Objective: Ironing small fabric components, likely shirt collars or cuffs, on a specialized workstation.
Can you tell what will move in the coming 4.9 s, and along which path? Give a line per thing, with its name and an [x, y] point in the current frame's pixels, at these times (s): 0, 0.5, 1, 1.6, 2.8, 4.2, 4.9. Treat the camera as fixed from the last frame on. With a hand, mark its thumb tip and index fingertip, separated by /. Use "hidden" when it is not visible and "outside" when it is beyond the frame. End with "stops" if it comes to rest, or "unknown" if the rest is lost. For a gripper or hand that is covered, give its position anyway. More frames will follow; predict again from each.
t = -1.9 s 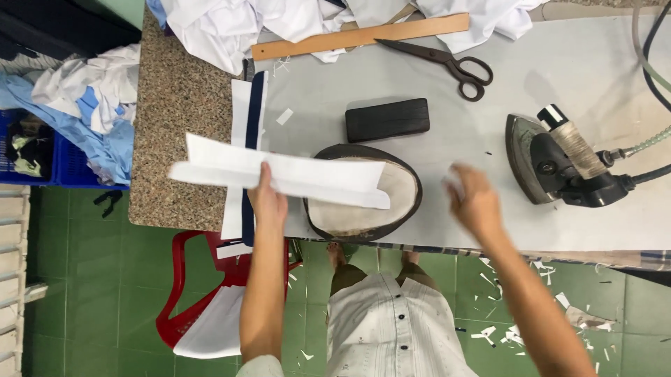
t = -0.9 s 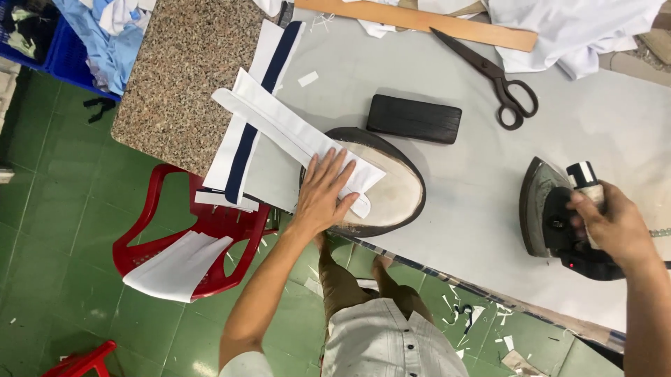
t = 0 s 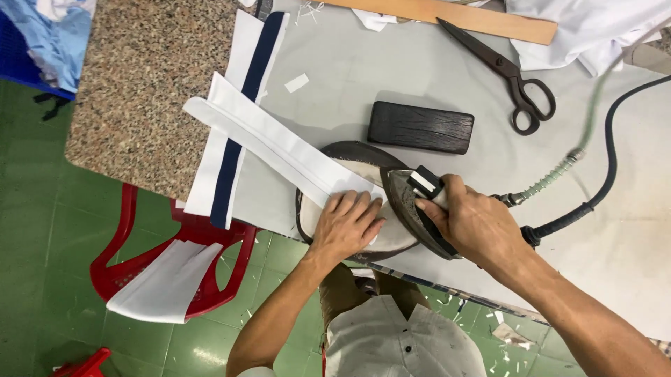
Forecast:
white shirt collar with navy inner band: [283, 152] [272, 142] [273, 164] [282, 166] [284, 174] [284, 166] [278, 156]
steam iron with hoses: [440, 215] [401, 183] [369, 178] [390, 196] [389, 201] [416, 207] [365, 176]
left hand: [385, 219]/[380, 201] [369, 226]/[363, 220] [343, 331]/[344, 320] [332, 229]/[306, 197] [326, 221]/[310, 202] [341, 229]/[332, 205] [332, 230]/[307, 204]
right hand: [425, 201]/[446, 188] [379, 185]/[402, 168] [337, 165]/[366, 150] [358, 181]/[388, 172] [357, 191]/[378, 169] [384, 192]/[416, 185] [329, 173]/[352, 156]

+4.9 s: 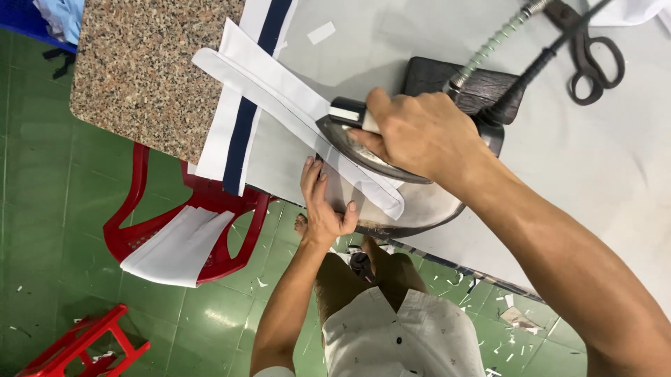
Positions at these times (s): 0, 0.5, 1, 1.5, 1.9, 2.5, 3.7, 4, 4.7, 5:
white shirt collar with navy inner band: [299, 112] [313, 119] [327, 123] [331, 123] [328, 129] [323, 137] [296, 130] [300, 136] [295, 128] [298, 129]
steam iron with hoses: [398, 141] [416, 154] [423, 158] [436, 166] [445, 184] [436, 209] [411, 177] [409, 198] [399, 212] [399, 207]
left hand: [353, 202]/[327, 172] [371, 219]/[363, 203] [396, 245]/[399, 210] [391, 242]/[396, 208] [389, 249]/[392, 212] [382, 253]/[385, 215] [346, 204]/[328, 165] [346, 206]/[337, 162] [345, 200]/[326, 154] [350, 206]/[343, 171]
right hand: [357, 135]/[384, 117] [365, 144]/[394, 132] [370, 147]/[395, 133] [382, 154]/[413, 139] [396, 155]/[436, 161] [420, 166]/[452, 191] [382, 136]/[422, 148] [384, 152]/[419, 168] [371, 185]/[403, 192] [377, 187]/[409, 171]

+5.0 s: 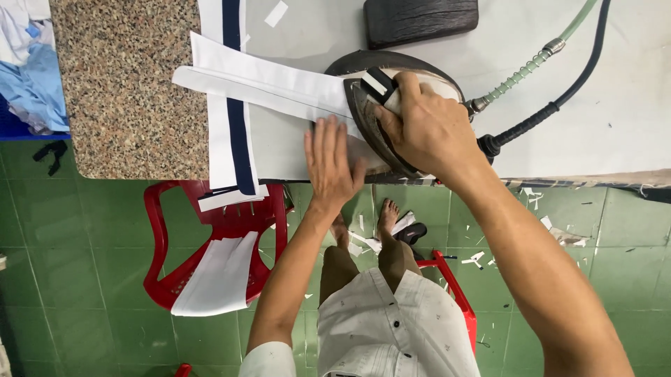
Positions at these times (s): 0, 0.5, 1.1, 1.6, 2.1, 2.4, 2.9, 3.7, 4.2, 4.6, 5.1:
steam iron with hoses: [407, 124] [453, 146] [433, 126] [434, 117] [437, 150] [436, 143] [446, 154] [537, 92] [528, 81] stops
black rectangular pressing block: [420, 18] [420, 18] [420, 18] [420, 18] [427, 11] outside [390, 67] [417, 123] stops
left hand: [362, 155]/[344, 123] [396, 173]/[385, 137] [396, 171]/[382, 136] [358, 68]/[350, 36] [424, 44]/outside [379, 27]/outside [391, 104]/[408, 62] [425, 149]/[426, 107] [429, 146]/[425, 111] stops
right hand: [380, 111]/[403, 88] [428, 125]/[452, 115] [403, 116]/[430, 105] [402, 96]/[430, 101] [411, 125]/[439, 143] [416, 118]/[438, 132] [408, 142]/[432, 143] [515, 64]/[546, 63] [503, 53]/[534, 48] stops

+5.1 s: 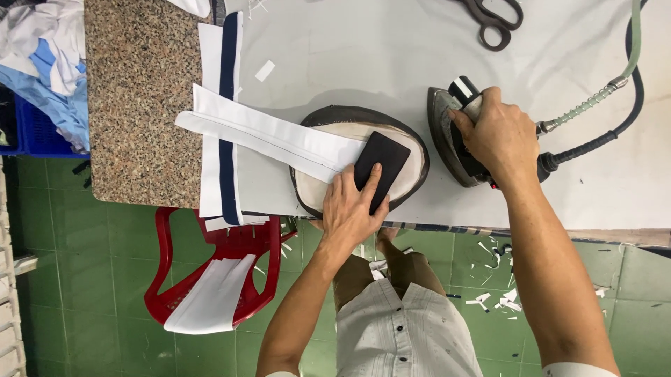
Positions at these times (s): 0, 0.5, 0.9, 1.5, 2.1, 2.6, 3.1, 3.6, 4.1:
white shirt collar with navy inner band: [277, 139] [277, 139] [277, 139] [312, 179] [313, 178] [72, 171] [279, 173] stops
steam iron with hoses: [480, 139] [478, 137] [478, 136] [480, 136] [478, 137] [479, 135] [491, 165] [441, 223] [422, 223]
black rectangular pressing block: [377, 171] [225, 173] stops
left hand: [385, 196]/[379, 164] [238, 175]/[213, 163] [355, 198]/[336, 164] [342, 186]/[344, 194] [338, 195]/[326, 212] [94, 219]/[72, 216] [365, 204]/[358, 169] [369, 208]/[373, 170] [370, 208]/[373, 169]
right hand: [454, 117]/[486, 111] [456, 116]/[485, 111] [456, 116]/[487, 110] [455, 117]/[487, 109] [455, 111]/[491, 116] [460, 111]/[487, 108] [481, 156]/[503, 132] [430, 222]/[459, 204] [393, 218]/[426, 210]

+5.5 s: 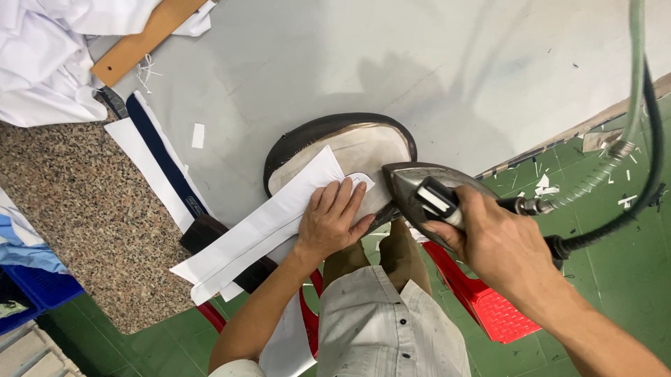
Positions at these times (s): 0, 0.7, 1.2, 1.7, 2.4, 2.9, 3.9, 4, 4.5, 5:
white shirt collar with navy inner band: [273, 226] [268, 223] [271, 225] [269, 228] [270, 235] [272, 232] [362, 236] [361, 234] [355, 241] [352, 254]
steam iron with hoses: [459, 213] [439, 196] [441, 193] [487, 107] [483, 90] [487, 88] [486, 102] [482, 124] [365, 186] [360, 178]
left hand: [374, 215]/[362, 184] [375, 216]/[361, 185] [375, 216]/[362, 185] [374, 207]/[362, 184] [393, 197]/[364, 174] [358, 206]/[314, 194] [366, 223]/[337, 196] [363, 226]/[338, 198] [355, 227]/[322, 200] [351, 232]/[318, 206]
right hand: [432, 228]/[459, 190] [410, 214]/[441, 198] [415, 213]/[439, 187] [461, 102]/[493, 71] [487, 130]/[505, 64] [461, 95]/[490, 31] [468, 91]/[475, 77] [459, 125]/[458, 81] [331, 190]/[358, 167] [316, 148]/[350, 137]

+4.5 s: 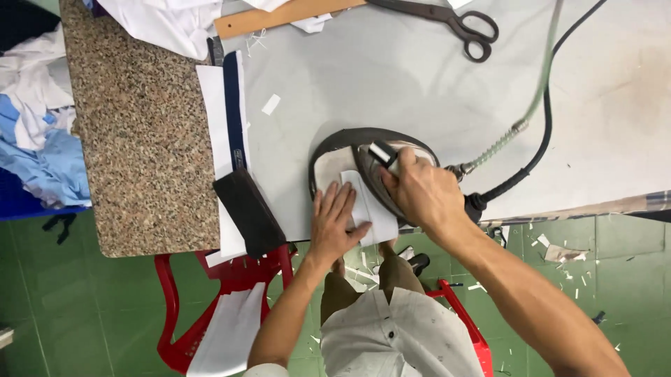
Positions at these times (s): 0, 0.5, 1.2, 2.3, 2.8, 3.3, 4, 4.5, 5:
white shirt collar with navy inner band: [375, 230] [372, 239] [373, 234] [379, 230] [368, 224] [370, 223] [375, 220] [371, 213] [365, 215]
steam iron with hoses: [409, 183] [404, 178] [416, 220] [410, 174] [413, 205] [408, 194] [408, 175] [398, 168] [380, 158]
left hand: [375, 222]/[358, 190] [373, 224]/[356, 192] [372, 221]/[357, 191] [365, 215]/[357, 192] [364, 211]/[358, 181] [362, 209]/[358, 179] [368, 206]/[357, 178] [367, 205]/[355, 176] [364, 208]/[348, 183]
right hand: [382, 176]/[407, 168] [383, 141]/[409, 144] [394, 208]/[419, 208] [387, 155]/[410, 152] [389, 195]/[413, 186] [383, 187]/[406, 179] [383, 176]/[404, 164] [377, 175]/[397, 157] [355, 161]/[374, 147]

